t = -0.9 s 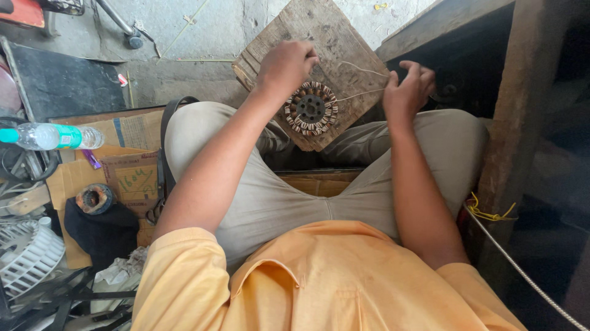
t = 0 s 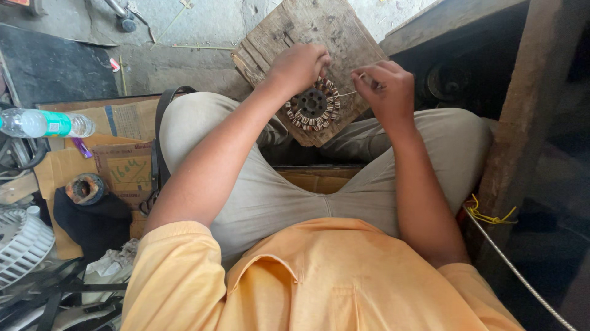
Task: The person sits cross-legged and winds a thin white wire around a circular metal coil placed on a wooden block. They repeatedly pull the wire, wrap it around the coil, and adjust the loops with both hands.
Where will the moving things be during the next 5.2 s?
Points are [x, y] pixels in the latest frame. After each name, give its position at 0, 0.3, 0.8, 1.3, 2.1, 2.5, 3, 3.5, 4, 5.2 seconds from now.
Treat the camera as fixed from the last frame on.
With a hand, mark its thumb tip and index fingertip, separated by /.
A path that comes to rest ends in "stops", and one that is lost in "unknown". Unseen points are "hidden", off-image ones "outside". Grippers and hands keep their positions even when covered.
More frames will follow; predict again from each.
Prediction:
left hand: [328, 58]/[328, 63] [322, 83]/[320, 78] [321, 98]/[325, 96] [317, 97]/[318, 90] [316, 106]/[313, 97] [318, 97]/[318, 96] [318, 94]/[320, 95] [320, 95]/[321, 95] [321, 96]/[321, 95] [282, 94]/[278, 90]
right hand: [355, 77]/[356, 70] [350, 93]/[352, 86] [348, 95]/[348, 89] [341, 97]/[344, 90] [337, 97]/[350, 95] [337, 98]/[349, 95] [337, 98]/[349, 94] [337, 99]/[349, 95] [338, 98]/[349, 93] [353, 74]/[354, 83]

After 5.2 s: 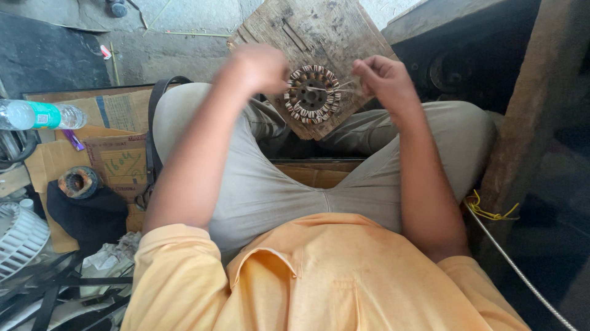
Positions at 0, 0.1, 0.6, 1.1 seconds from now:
thin white wire: [339, 87] [340, 85] [282, 62] [341, 57]
left hand: [280, 86]/[275, 82] [262, 78]/[266, 77] [177, 9]/[187, 22] outside
right hand: [354, 65]/[354, 75] [363, 60]/[360, 67] [332, 86]/[329, 74] [343, 84]/[346, 71]

